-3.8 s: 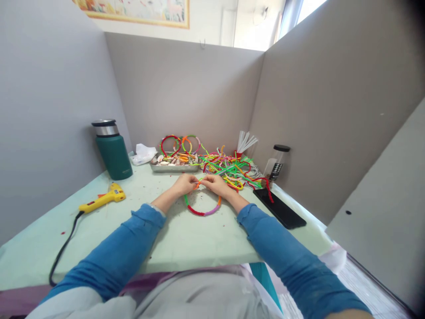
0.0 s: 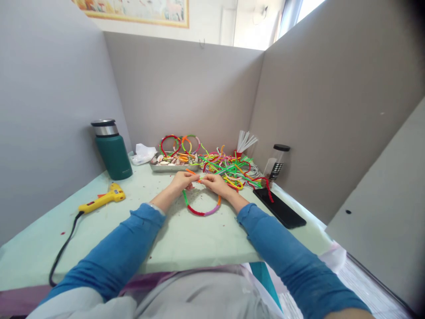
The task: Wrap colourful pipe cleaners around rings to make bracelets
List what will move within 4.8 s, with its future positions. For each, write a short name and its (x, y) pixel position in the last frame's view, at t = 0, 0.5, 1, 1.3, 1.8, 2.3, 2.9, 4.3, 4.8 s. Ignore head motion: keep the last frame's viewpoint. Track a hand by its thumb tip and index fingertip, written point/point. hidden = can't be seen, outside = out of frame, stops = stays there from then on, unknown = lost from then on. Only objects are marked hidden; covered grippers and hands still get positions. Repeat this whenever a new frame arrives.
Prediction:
orange pipe cleaner: (193, 175) (197, 180) (198, 182) (199, 182) (199, 182) (197, 183) (195, 187) stops
left hand: (201, 176)/(198, 180) (200, 181)/(200, 181) (202, 183)/(200, 184) (201, 183)/(200, 184) (200, 182)/(199, 183) (200, 184)/(198, 187) (202, 183)/(196, 187) (196, 185)/(199, 186) (200, 184)/(198, 184)

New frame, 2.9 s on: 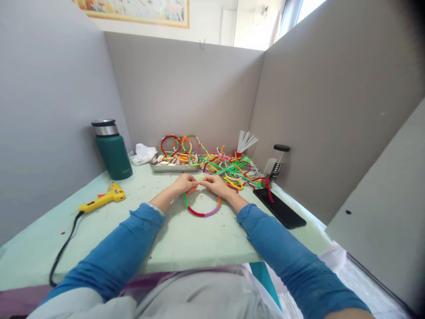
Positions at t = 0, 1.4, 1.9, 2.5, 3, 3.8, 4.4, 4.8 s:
orange pipe cleaner: (195, 187) (193, 186) (195, 186) (194, 177) (193, 177) (194, 181) (198, 179) (199, 179)
left hand: (202, 183)/(196, 188) (196, 185)/(199, 186) (200, 184)/(198, 184) (203, 182)/(197, 186) (203, 183)/(196, 186) (199, 184)/(196, 185) (199, 179)/(197, 179) (198, 179)/(199, 178)

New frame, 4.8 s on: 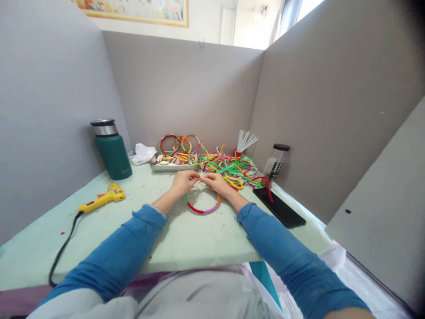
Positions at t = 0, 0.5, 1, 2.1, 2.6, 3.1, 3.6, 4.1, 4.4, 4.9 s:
orange pipe cleaner: (199, 179) (199, 179) (199, 179) (197, 182) (197, 183) stops
left hand: (198, 178)/(199, 178) (198, 178)/(198, 177) (199, 180)/(199, 179) (200, 180)/(198, 183) (200, 178)/(198, 181) (201, 181)/(195, 186) (201, 178)/(196, 186) (202, 180)/(196, 186) (201, 178)/(198, 183) (192, 183)/(200, 179)

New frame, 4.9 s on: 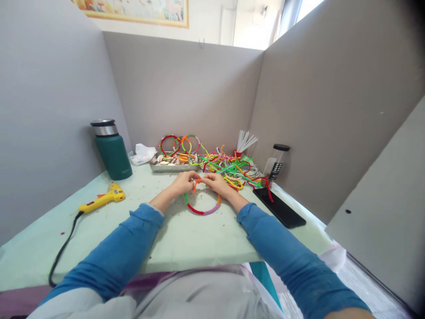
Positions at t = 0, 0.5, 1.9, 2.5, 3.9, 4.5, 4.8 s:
orange pipe cleaner: (195, 185) (198, 185) (194, 179) (195, 176) (198, 180) (197, 183) (196, 184)

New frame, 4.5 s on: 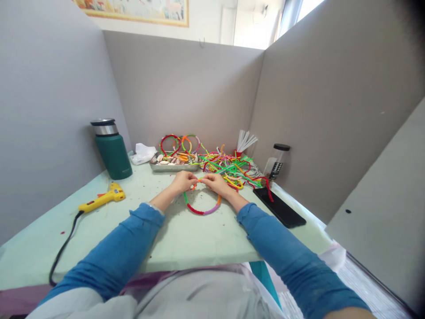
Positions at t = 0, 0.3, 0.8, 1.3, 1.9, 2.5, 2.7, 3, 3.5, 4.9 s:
multicoloured wrapped ring: (203, 197) (203, 197) (202, 198) (202, 196) (201, 198) (201, 199) (202, 200) (202, 200) (203, 196) (211, 187)
orange pipe cleaner: (197, 183) (196, 183) (194, 184) (195, 182) (193, 186) (193, 187) (194, 188) (194, 186) (197, 181) (201, 175)
left hand: (199, 181)/(197, 184) (199, 181)/(196, 185) (202, 180)/(195, 186) (200, 177)/(197, 182) (200, 183)/(195, 186) (199, 184)/(195, 186) (199, 186)/(196, 188) (199, 184)/(196, 188) (198, 175)/(200, 177) (202, 180)/(204, 176)

